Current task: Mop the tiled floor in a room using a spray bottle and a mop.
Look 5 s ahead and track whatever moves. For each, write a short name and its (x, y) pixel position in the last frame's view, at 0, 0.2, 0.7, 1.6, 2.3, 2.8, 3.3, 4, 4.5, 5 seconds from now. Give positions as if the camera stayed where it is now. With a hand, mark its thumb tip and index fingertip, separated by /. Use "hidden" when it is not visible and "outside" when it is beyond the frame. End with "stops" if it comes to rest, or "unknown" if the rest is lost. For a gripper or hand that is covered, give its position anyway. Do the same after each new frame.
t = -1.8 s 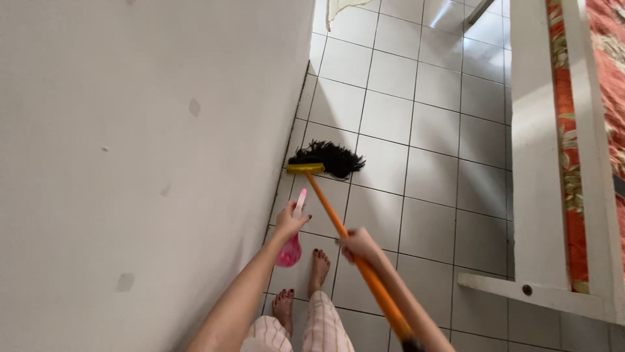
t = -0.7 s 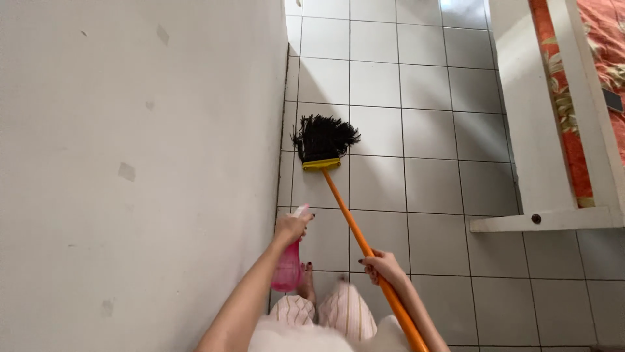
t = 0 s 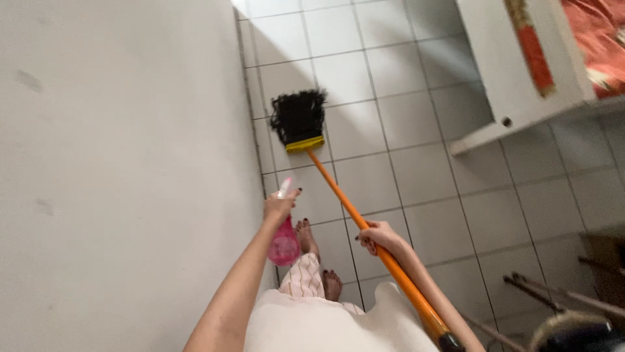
mop with orange handle: (344, 199) (347, 216) (347, 185) (340, 232) (331, 231) (365, 204) (409, 244) (401, 197) (392, 168) (421, 240)
pink spray bottle: (284, 231) (287, 229) (279, 244) (286, 259) (284, 274) (283, 267) (296, 271) (279, 249) (289, 203) (320, 233)
left hand: (299, 192)/(293, 204) (295, 186)/(291, 201) (283, 200)/(280, 217) (294, 225)/(287, 225) (300, 241)/(288, 233) (301, 238)/(292, 231) (319, 246)/(311, 239) (305, 225)/(300, 218) (319, 190)/(315, 178) (353, 225)/(349, 213)
right hand: (361, 238)/(358, 227) (369, 259)/(366, 248) (363, 215)/(361, 205) (371, 276)/(370, 254) (356, 261)/(350, 244) (384, 234)/(384, 225) (431, 298)/(431, 279) (404, 228)/(408, 217) (387, 191)/(387, 192) (413, 276)/(414, 279)

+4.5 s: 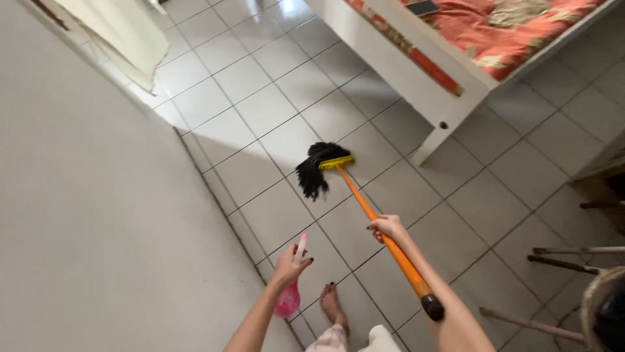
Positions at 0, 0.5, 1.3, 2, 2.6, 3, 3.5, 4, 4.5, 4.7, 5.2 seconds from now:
mop with orange handle: (364, 205) (425, 255) (427, 234) (480, 227) (539, 185) (579, 120) (603, 62) outside outside outside outside
pink spray bottle: (290, 286) (333, 299) (347, 284) (389, 208) (439, 165) (513, 114) (503, 61) (568, 13) outside outside outside
left hand: (311, 259)/(302, 249) (358, 275)/(350, 264) (374, 262)/(364, 254) (416, 195)/(410, 190) (464, 154)/(456, 150) (538, 98)/(532, 96) (530, 48)/(528, 45) outside outside outside outside
right hand: (371, 228)/(371, 228) (438, 294)/(440, 296) (429, 264)/(438, 268) (489, 272)/(490, 273) (551, 219)/(549, 218) (588, 132)/(584, 135) outside/(614, 90) outside outside outside outside

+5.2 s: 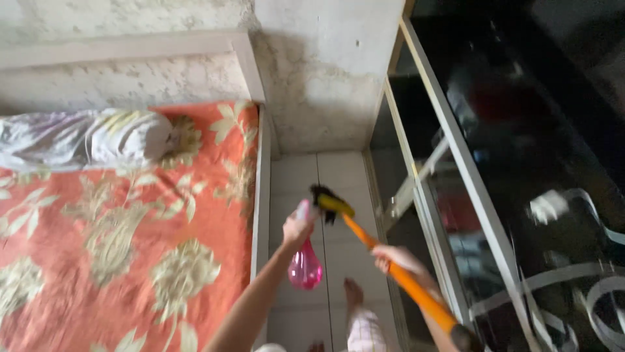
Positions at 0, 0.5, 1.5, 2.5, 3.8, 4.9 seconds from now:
mop with orange handle: (364, 237) (387, 221) (395, 161) (378, 185) (351, 240) (341, 196)
pink spray bottle: (305, 255) (329, 237) (331, 200) (341, 239) (308, 260) (317, 261)
left hand: (317, 217)/(308, 225) (337, 202)/(319, 199) (340, 169)/(333, 173) (345, 213)/(332, 210) (320, 233)/(312, 230) (316, 236)/(310, 231)
right hand: (373, 250)/(379, 256) (402, 235)/(409, 239) (417, 187)/(417, 190) (385, 192)/(391, 197) (372, 272)/(375, 274) (362, 223)/(362, 219)

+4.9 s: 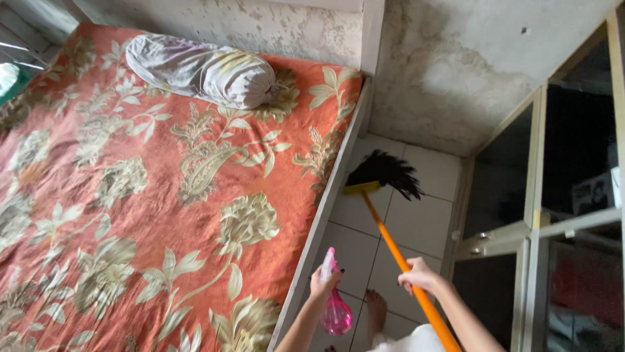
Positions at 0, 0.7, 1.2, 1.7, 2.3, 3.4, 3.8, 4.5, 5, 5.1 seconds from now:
mop with orange handle: (387, 236) (364, 268) (388, 205) (376, 252) (360, 327) (391, 322) (371, 349) (417, 324) (397, 346) outside
pink spray bottle: (334, 300) (322, 305) (334, 289) (319, 307) outside (298, 343) outside outside outside outside
left hand: (342, 273)/(338, 262) (329, 276)/(327, 268) (335, 262)/(331, 253) (333, 280)/(326, 274) (325, 334)/(323, 320) (316, 320)/(316, 307) (308, 330)/(304, 313) outside outside/(308, 346) outside/(313, 345)
right hand: (400, 281)/(402, 273) (387, 314)/(385, 298) (396, 224)/(399, 225) (378, 274)/(384, 277) outside outside outside outside outside outside

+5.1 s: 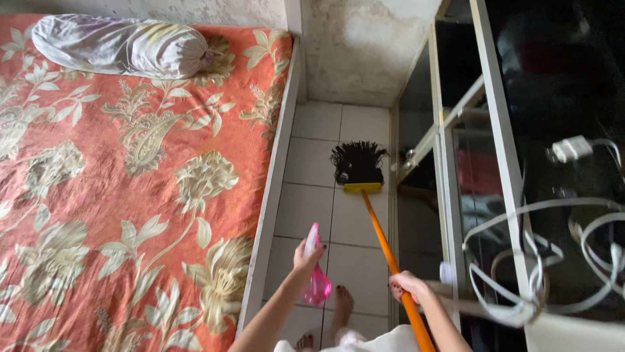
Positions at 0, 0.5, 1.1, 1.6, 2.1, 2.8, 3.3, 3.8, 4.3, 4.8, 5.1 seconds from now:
mop with orange handle: (382, 239) (364, 278) (379, 225) (374, 187) (373, 274) (362, 335) (353, 258) (337, 215) (345, 280) (344, 306) (358, 260)
pink spray bottle: (315, 273) (300, 282) (311, 279) (313, 270) (323, 296) (332, 288) (310, 251) (303, 245) (301, 302) (294, 322) (300, 302)
left hand: (325, 247)/(317, 239) (312, 258)/(306, 249) (319, 249)/(314, 243) (315, 245)/(311, 237) (334, 264)/(328, 260) (349, 261)/(340, 246) (325, 229)/(318, 218) (312, 220)/(305, 213) (316, 256)/(311, 259) (317, 282)/(306, 274) (323, 265)/(311, 257)
right hand: (388, 283)/(396, 283) (369, 335)/(380, 339) (391, 259)/(402, 257) (378, 216)/(384, 213) (395, 324)/(406, 325) outside (367, 289)/(375, 284) (344, 229)/(347, 231) (357, 320)/(361, 320) outside (367, 290)/(374, 292)

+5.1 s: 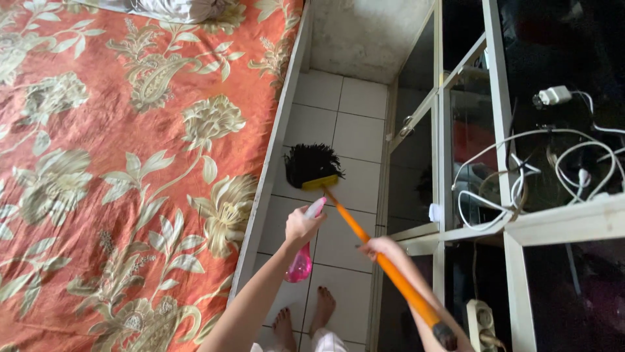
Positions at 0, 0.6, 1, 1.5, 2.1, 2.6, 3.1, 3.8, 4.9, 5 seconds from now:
mop with orange handle: (352, 222) (391, 205) (377, 235) (357, 275) (345, 299) (349, 291) (382, 266) (387, 242) (389, 255) (390, 264)
pink spray bottle: (302, 250) (336, 243) (333, 249) (314, 281) (308, 308) (311, 305) (349, 273) (356, 255) (343, 263) (333, 274)
left hand: (326, 216)/(313, 211) (360, 208)/(342, 208) (359, 220)/(346, 220) (338, 248)/(329, 248) (330, 279)/(320, 275) (329, 274)/(321, 273) (368, 236)/(357, 235) (373, 210)/(361, 216) (357, 223)/(342, 223) (356, 233)/(338, 235)
right hand: (359, 248)/(365, 250) (396, 223)/(401, 233) (383, 272)/(392, 284) (359, 320)/(364, 333) (345, 346)/outside (353, 342)/outside (384, 274)/(387, 279) (378, 226)/(378, 242) (384, 245)/(386, 253) (383, 255)/(388, 263)

